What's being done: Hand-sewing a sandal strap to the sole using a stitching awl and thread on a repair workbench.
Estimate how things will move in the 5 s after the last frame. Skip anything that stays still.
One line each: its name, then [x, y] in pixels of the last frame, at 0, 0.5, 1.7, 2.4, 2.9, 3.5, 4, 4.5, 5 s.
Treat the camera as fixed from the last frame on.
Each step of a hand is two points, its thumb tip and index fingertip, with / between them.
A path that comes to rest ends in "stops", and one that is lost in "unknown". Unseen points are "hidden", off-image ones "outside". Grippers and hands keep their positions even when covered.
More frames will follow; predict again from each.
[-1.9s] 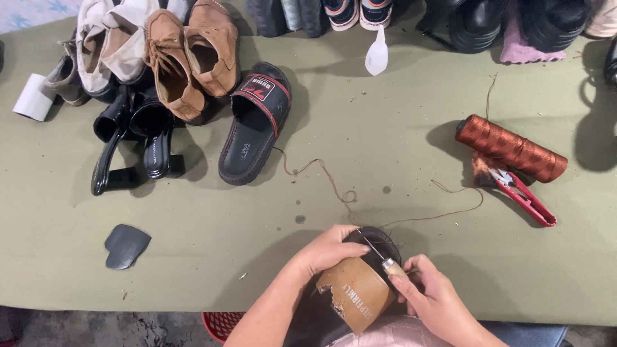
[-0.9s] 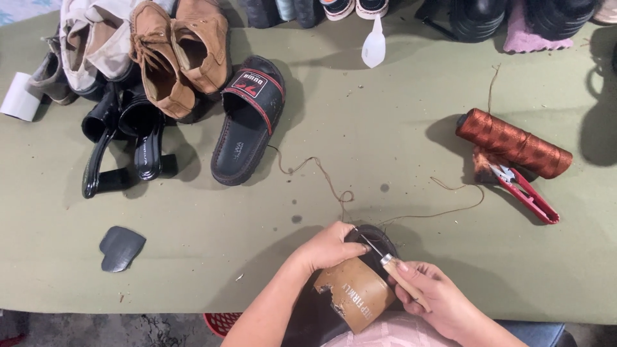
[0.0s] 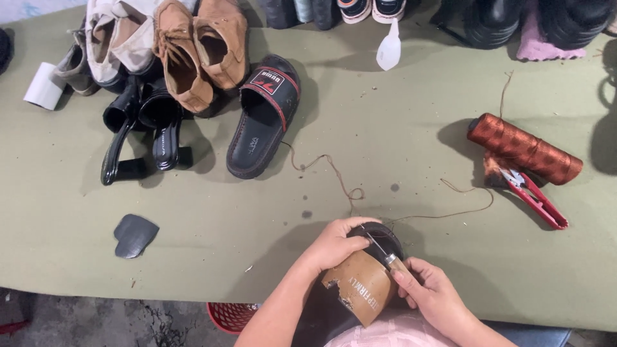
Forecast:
black slide sandal with tan strap: [354, 287] [353, 290] [353, 288] [355, 288] [355, 288] [356, 288] [355, 290] [365, 296] [367, 296]
wooden-handled stitching awl: [396, 264] [401, 268] [408, 267] [407, 261] [405, 267] [414, 276] [435, 294] [428, 289] [430, 288]
length of brown thread: [352, 206] [354, 210] [352, 210] [352, 211] [351, 211] [350, 210] [336, 206] stops
left hand: [366, 241]/[381, 225] [363, 245]/[374, 238] [368, 249]/[383, 229] [366, 246]/[381, 235] [367, 247]/[383, 233] [368, 248]/[384, 233] [369, 242]/[369, 220] [382, 242]/[381, 242] [383, 239]/[380, 244]
right hand: [396, 271]/[404, 288] [407, 286]/[415, 277] [418, 284]/[405, 281] [415, 282]/[413, 257] [419, 291]/[411, 265] [425, 303]/[421, 269] [449, 315]/[432, 286] [438, 304]/[417, 278] [437, 299]/[415, 280]

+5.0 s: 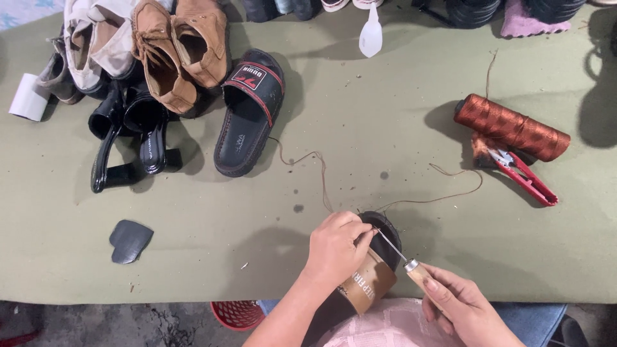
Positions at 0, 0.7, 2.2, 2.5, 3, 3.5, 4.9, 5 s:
black slide sandal with tan strap: [359, 283] [357, 283] [350, 283] [342, 280] [342, 280] [347, 279] [349, 270] [349, 272]
wooden-handled stitching awl: [416, 271] [414, 265] [455, 232] stops
length of brown thread: [326, 198] [326, 199] [326, 196] [322, 184] [334, 217] [322, 186] [351, 193] [366, 180]
left hand: [372, 226]/[370, 232] [368, 233]/[365, 239] [372, 229]/[373, 221] [355, 207]/[352, 215] [336, 194]/[338, 188] [370, 206]/[358, 224] [351, 154]/[349, 155] [350, 164]/[346, 169]
right hand: [429, 282]/[408, 265] [421, 274]/[409, 255] [383, 224]/[376, 228] [384, 243]/[380, 231] [417, 258]/[413, 256] [425, 241]/[428, 226] [386, 239]/[386, 220] [391, 241]/[395, 226]

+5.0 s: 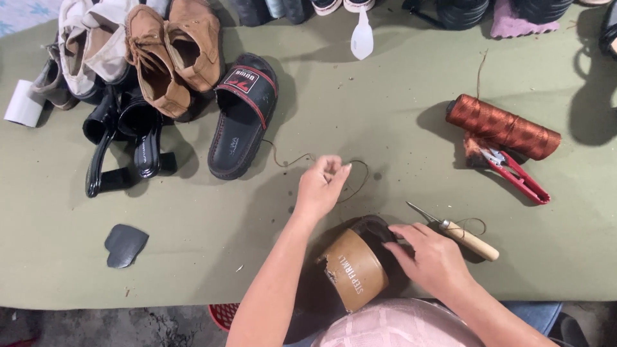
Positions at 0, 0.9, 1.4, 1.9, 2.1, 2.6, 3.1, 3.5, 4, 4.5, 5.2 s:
wooden-handled stitching awl: [452, 230] [452, 230] [452, 230] [442, 236] [404, 252] [442, 284] [465, 279] [470, 284] [385, 250] [383, 248] [376, 237]
left hand: [346, 167]/[342, 172] [365, 200]/[362, 209] [355, 199]/[356, 205] [342, 218]/[348, 206] [343, 218]/[344, 211] [344, 219]/[343, 214] [345, 219]/[345, 213] [345, 218]/[346, 212] [344, 217]/[346, 213] stops
right hand: [389, 244]/[392, 229] [388, 247]/[392, 259] [387, 258]/[384, 254] [436, 242]/[437, 225] [403, 256]/[394, 239] [448, 296]/[434, 277] [470, 286]/[462, 245] [472, 288]/[458, 282] [391, 259]/[386, 236] [392, 260]/[383, 233] [386, 256]/[374, 230]

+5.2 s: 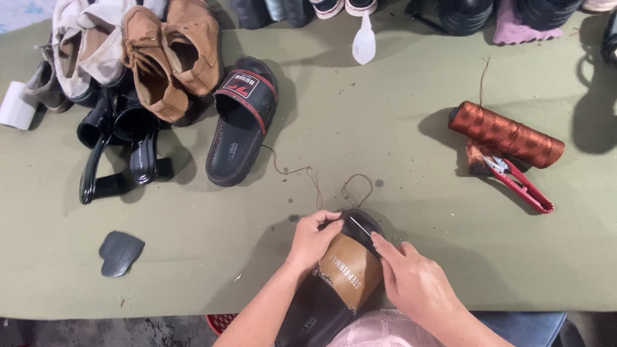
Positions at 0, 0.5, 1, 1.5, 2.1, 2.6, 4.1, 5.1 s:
black slide sandal with tan strap: [339, 280] [335, 276] [334, 275] [335, 296] [338, 295] [338, 295] [340, 290] [337, 285]
wooden-handled stitching awl: [380, 247] [367, 234] [366, 231] [383, 275] [385, 274] [386, 270] [387, 271] [413, 288]
length of brown thread: [364, 198] [364, 198] [364, 198] [346, 213] [340, 216] [345, 201] [331, 204] [324, 197]
left hand: [341, 223]/[345, 219] [338, 222]/[342, 220] [337, 219]/[343, 216] [333, 222]/[334, 234] [336, 223]/[337, 225] [352, 211]/[349, 219] [356, 250]/[373, 237] [346, 235]/[354, 216]
right hand: [387, 262]/[376, 236] [380, 258]/[365, 227] [372, 241]/[361, 221] [388, 280]/[381, 257] [390, 283]/[383, 257] [391, 280]/[383, 254] [394, 281]/[384, 257] [418, 302]/[408, 275]

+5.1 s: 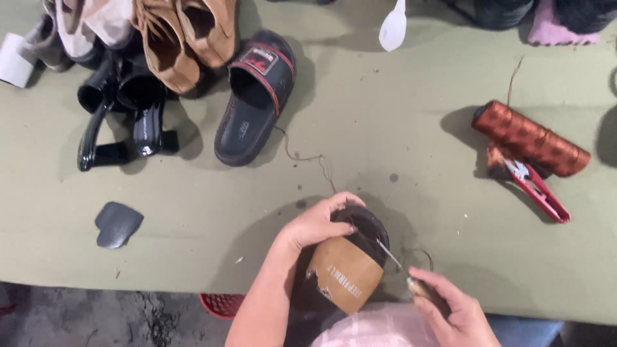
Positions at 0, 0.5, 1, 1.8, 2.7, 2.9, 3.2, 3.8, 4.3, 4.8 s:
wooden-handled stitching awl: [416, 287] [416, 279] [414, 281] [408, 277] [408, 272] [409, 276] [433, 276] [458, 279] [459, 287] [451, 286]
left hand: [353, 228]/[364, 209] [357, 236]/[361, 228] [349, 239]/[363, 247] [346, 228]/[372, 235] [346, 232]/[372, 232] [352, 230]/[372, 235] [356, 236]/[368, 241] [361, 234]/[370, 237] [361, 226]/[368, 224] [364, 233]/[373, 231]
right hand: [419, 301]/[411, 273] [418, 294]/[410, 266] [415, 295]/[407, 267] [411, 289]/[400, 263] [412, 283]/[397, 260] [416, 288]/[400, 262] [438, 289]/[421, 261] [465, 295]/[452, 262] [467, 305]/[452, 271] [459, 304]/[443, 270]

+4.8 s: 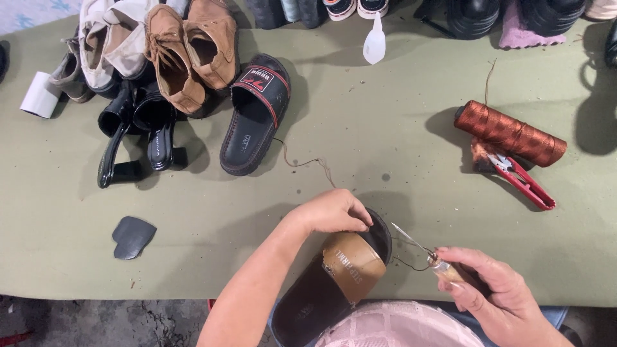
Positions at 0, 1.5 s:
wooden-handled stitching awl: [444, 270] [455, 228]
left hand: [361, 227]/[371, 226] [360, 201]/[355, 211]
right hand: [454, 286]/[437, 256] [442, 259]/[442, 254]

